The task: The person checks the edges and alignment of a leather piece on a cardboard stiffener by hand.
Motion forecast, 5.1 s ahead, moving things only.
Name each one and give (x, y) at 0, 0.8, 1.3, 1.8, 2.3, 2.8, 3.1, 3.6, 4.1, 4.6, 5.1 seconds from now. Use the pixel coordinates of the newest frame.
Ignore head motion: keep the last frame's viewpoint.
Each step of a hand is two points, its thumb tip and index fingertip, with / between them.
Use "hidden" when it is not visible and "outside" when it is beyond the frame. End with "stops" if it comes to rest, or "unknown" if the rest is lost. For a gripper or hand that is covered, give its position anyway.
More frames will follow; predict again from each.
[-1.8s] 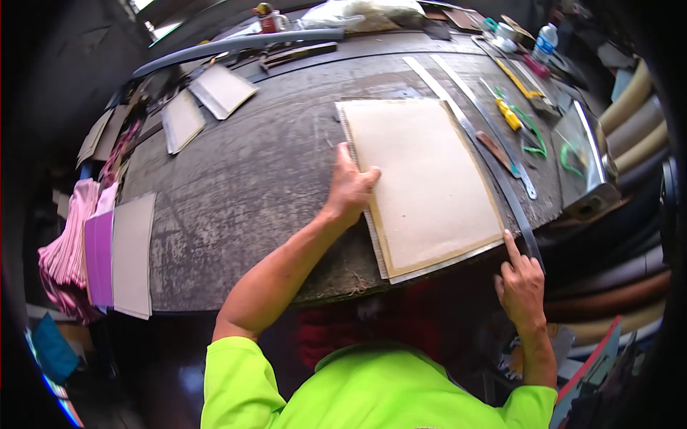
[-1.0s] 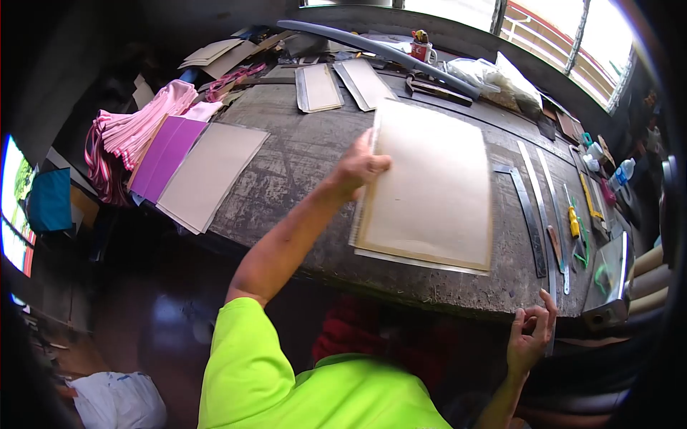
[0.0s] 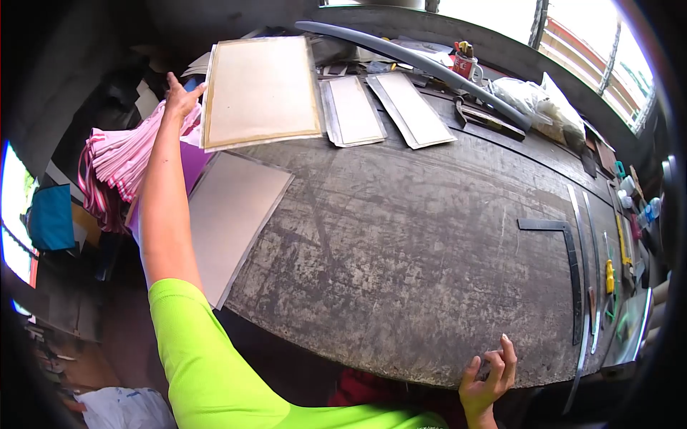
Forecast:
cardboard stiffener on grey leather: (262, 91) (280, 109) stops
cardboard stiffener on grey leather: (231, 220) (221, 220) (216, 194) (477, 197) (525, 324) stops
left hand: (204, 80)/(167, 69) (171, 263)/(176, 262) (175, 225)/(182, 222) (311, 204)/(354, 203) (513, 312)/(514, 291) (509, 308)/(512, 282) (514, 310)/(516, 280) (516, 312)/(518, 288) (514, 313)/(515, 283) stops
right hand: (478, 358)/(489, 356) (489, 373)/(500, 371) (592, 395)/(596, 398) (587, 385)/(597, 385) (594, 387)/(600, 389) (573, 408)/(580, 403) (562, 393)/(571, 389) (551, 392)/(561, 391) (531, 404)/(545, 401) (531, 403)/(541, 402) (557, 394)/(564, 392)

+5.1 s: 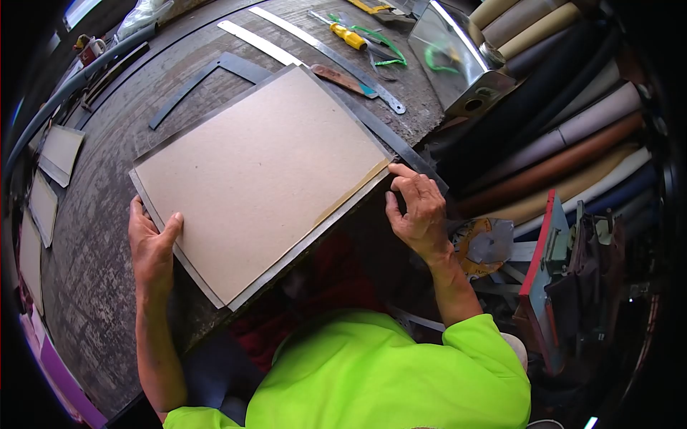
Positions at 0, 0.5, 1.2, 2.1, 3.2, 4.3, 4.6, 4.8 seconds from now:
cardboard stiffener on grey leather: (261, 183) (261, 184) (265, 182) (261, 185) (244, 196) stops
left hand: (178, 214)/(157, 186) (177, 214)/(159, 187) (164, 202)/(139, 179) (168, 205)/(133, 178) stops
right hand: (392, 195)/(397, 187) (367, 248)/(379, 243) (452, 138)/(468, 135) (394, 216)/(397, 200) (280, 300)/(275, 302) (284, 310)/(286, 307) (277, 314)/(278, 315) (281, 313)/(280, 312)

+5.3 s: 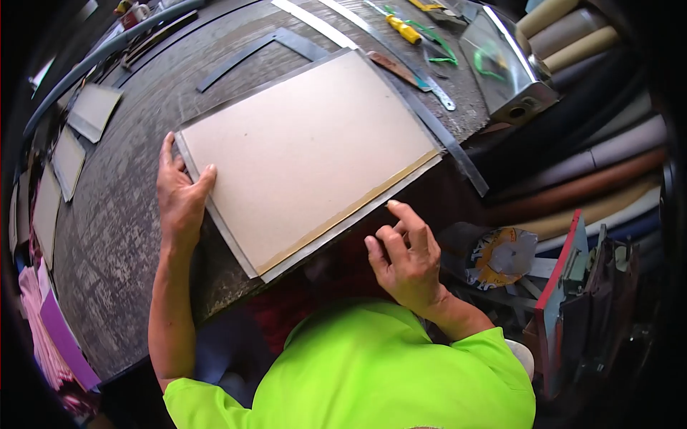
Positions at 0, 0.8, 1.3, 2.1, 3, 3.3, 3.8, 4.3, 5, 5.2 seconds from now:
cardboard stiffener on grey leather: (308, 159) (316, 156) (322, 129) (317, 137) (315, 130) (312, 130) (307, 131) (306, 132) (311, 130) (312, 128)
left hand: (211, 167)/(174, 136) (313, 89)/(282, 60) (295, 53)/(295, 42) (246, 116)/(237, 101) (240, 111)/(232, 96) stops
right hand: (372, 239)/(383, 232) (444, 192)/(459, 183) (499, 145)/(511, 142) (507, 147)/(515, 142) (430, 185)/(440, 174) (419, 188)/(429, 179) (348, 253)/(343, 251) (341, 281)/(348, 278) (417, 201)/(424, 194) (397, 229)/(405, 225)

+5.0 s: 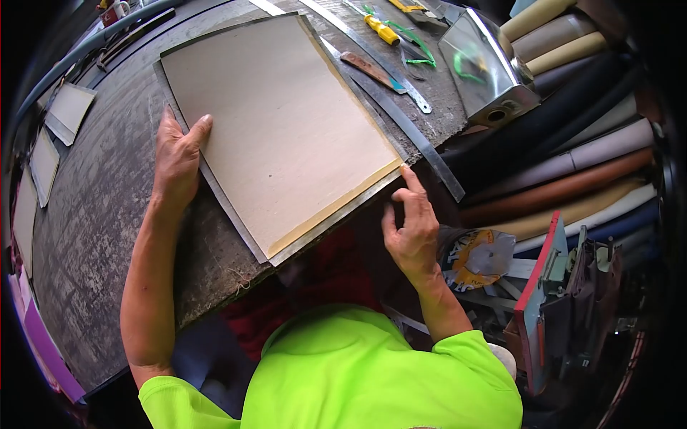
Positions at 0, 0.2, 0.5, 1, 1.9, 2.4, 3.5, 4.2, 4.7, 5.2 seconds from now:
cardboard stiffener on grey leather: (279, 134) (280, 133) (278, 133) (273, 136) (248, 195) (274, 190) (287, 161) (285, 162) (281, 162) (270, 170)
left hand: (208, 114)/(198, 98) (208, 114)/(198, 98) (209, 115)/(200, 100) (207, 115)/(199, 103) (57, 195)/(118, 173) (148, 182)/(157, 144) (197, 186)/(187, 154) (195, 186)/(185, 154) stops
right hand: (390, 207)/(397, 201) (368, 237)/(377, 233) (391, 198)/(398, 194) (329, 258)/(332, 256) (400, 285)/(410, 199) (451, 257)/(454, 160) (466, 141)/(480, 140) (462, 181)/(468, 174) (401, 189)/(411, 180) (312, 265)/(311, 263)

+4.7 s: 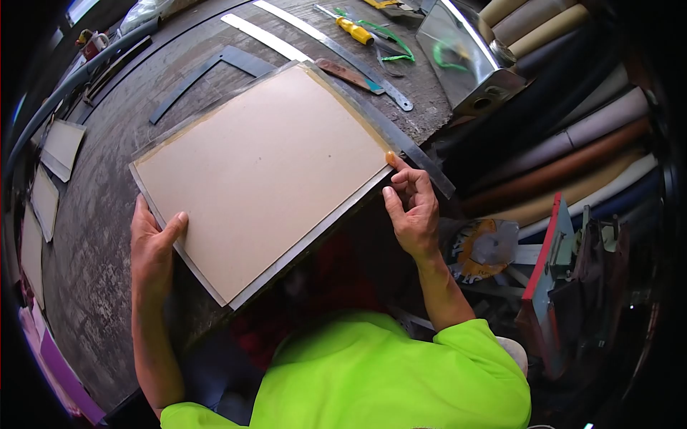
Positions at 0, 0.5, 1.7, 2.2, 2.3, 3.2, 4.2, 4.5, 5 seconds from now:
cardboard stiffener on grey leather: (263, 180) (252, 189) (251, 187) (255, 185) (255, 185) (238, 194) (258, 184) stops
right hand: (386, 192)/(395, 183) (304, 278)/(300, 276) (367, 218)/(371, 206) (365, 232)/(374, 218) (351, 242)/(352, 232) (274, 307)/(278, 311) (394, 195)/(403, 190) (403, 205)/(416, 200) (377, 209)/(395, 207)

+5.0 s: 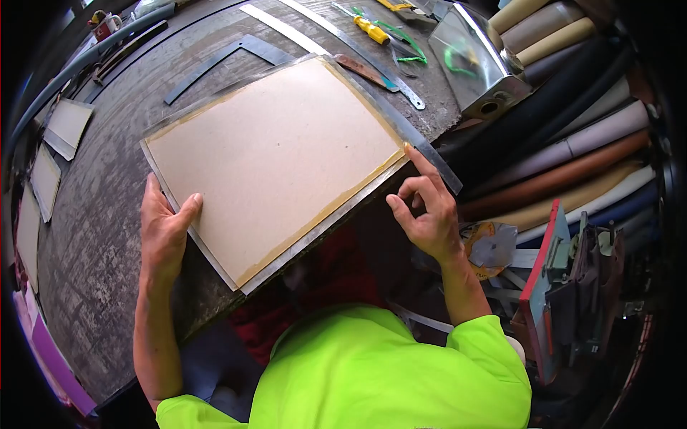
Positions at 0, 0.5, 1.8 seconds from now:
cardboard stiffener on grey leather: (276, 169) (274, 169) (277, 146)
left hand: (197, 194)/(181, 164) (196, 193)/(180, 163) (244, 79)/(244, 46)
right hand: (392, 199)/(409, 197) (376, 213)/(390, 210) (468, 140)/(476, 133)

